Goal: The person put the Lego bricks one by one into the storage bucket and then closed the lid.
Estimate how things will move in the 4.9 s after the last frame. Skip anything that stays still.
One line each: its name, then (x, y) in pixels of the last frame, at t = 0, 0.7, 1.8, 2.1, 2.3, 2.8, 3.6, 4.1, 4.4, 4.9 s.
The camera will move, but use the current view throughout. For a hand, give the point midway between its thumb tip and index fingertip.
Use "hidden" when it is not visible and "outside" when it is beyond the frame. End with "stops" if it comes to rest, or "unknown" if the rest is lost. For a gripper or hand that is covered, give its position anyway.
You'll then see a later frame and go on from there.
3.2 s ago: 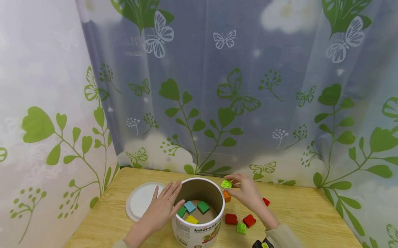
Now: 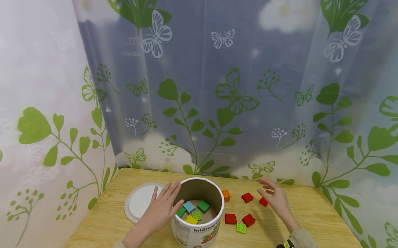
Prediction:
small red Lego brick: (264, 202) (264, 201) (262, 196) (261, 195) (260, 194) (255, 190) (236, 186) (219, 187) (210, 190) (207, 195)
right hand: (255, 181) (257, 194) (255, 192) (255, 190) (254, 189) (249, 185) (232, 183) (215, 184) (206, 187) (203, 192)

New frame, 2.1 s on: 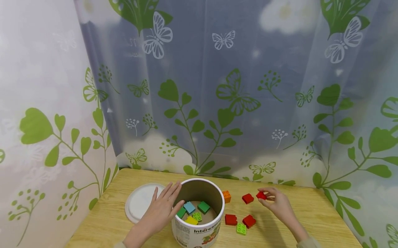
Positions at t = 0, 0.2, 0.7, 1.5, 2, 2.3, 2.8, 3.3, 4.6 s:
small red Lego brick: (261, 196) (261, 195) (255, 191) (237, 187) (219, 188) (210, 190) (208, 196) (206, 199) (210, 212)
right hand: (255, 191) (255, 190) (249, 186) (232, 184) (215, 185) (206, 188) (204, 193) (204, 195) (233, 186)

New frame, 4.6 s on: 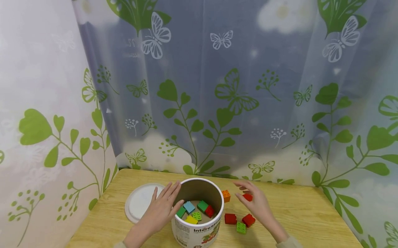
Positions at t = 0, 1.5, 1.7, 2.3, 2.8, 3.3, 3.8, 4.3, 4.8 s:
red Lego brick: (249, 220) (249, 220) (250, 217) (251, 207) (251, 203) (243, 196) (226, 191) (208, 191) (200, 195)
right hand: (233, 185) (244, 217) (244, 213) (244, 203) (244, 199) (237, 192) (222, 187) (203, 188) (197, 192)

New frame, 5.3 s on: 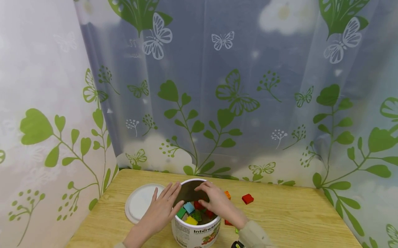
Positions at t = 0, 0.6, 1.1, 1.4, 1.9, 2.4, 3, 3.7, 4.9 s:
lime green Lego brick: (238, 231) (238, 231) (238, 231) (238, 231) (238, 231) (240, 229) (243, 217) (243, 205) (214, 187)
right hand: (197, 192) (212, 183) (227, 189) (231, 199) (237, 217) (235, 224) (240, 213) (239, 202) (211, 185)

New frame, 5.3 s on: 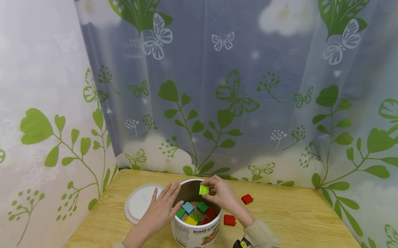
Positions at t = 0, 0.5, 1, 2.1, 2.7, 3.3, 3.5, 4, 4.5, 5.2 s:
lime green Lego brick: (204, 190) (200, 195) (206, 209) stops
red Lego brick: (229, 220) (229, 220) (229, 220) (229, 220) (229, 220) (229, 219) (230, 219) (237, 207) (242, 198) (238, 189)
right hand: (202, 188) (198, 192) (198, 189) (223, 183) (223, 203) (225, 216) (226, 215) (232, 204) (237, 195) (233, 186)

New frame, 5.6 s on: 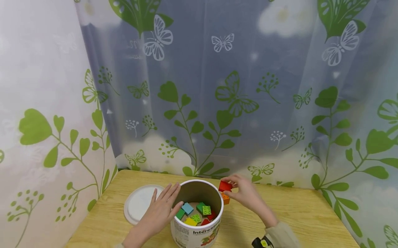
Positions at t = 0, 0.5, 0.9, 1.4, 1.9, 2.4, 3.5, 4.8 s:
red Lego brick: (225, 186) (211, 187) (202, 193) (198, 198) (195, 215) stops
right hand: (222, 183) (207, 185) (199, 190) (196, 195) (195, 190) (208, 180) (238, 181) (244, 194)

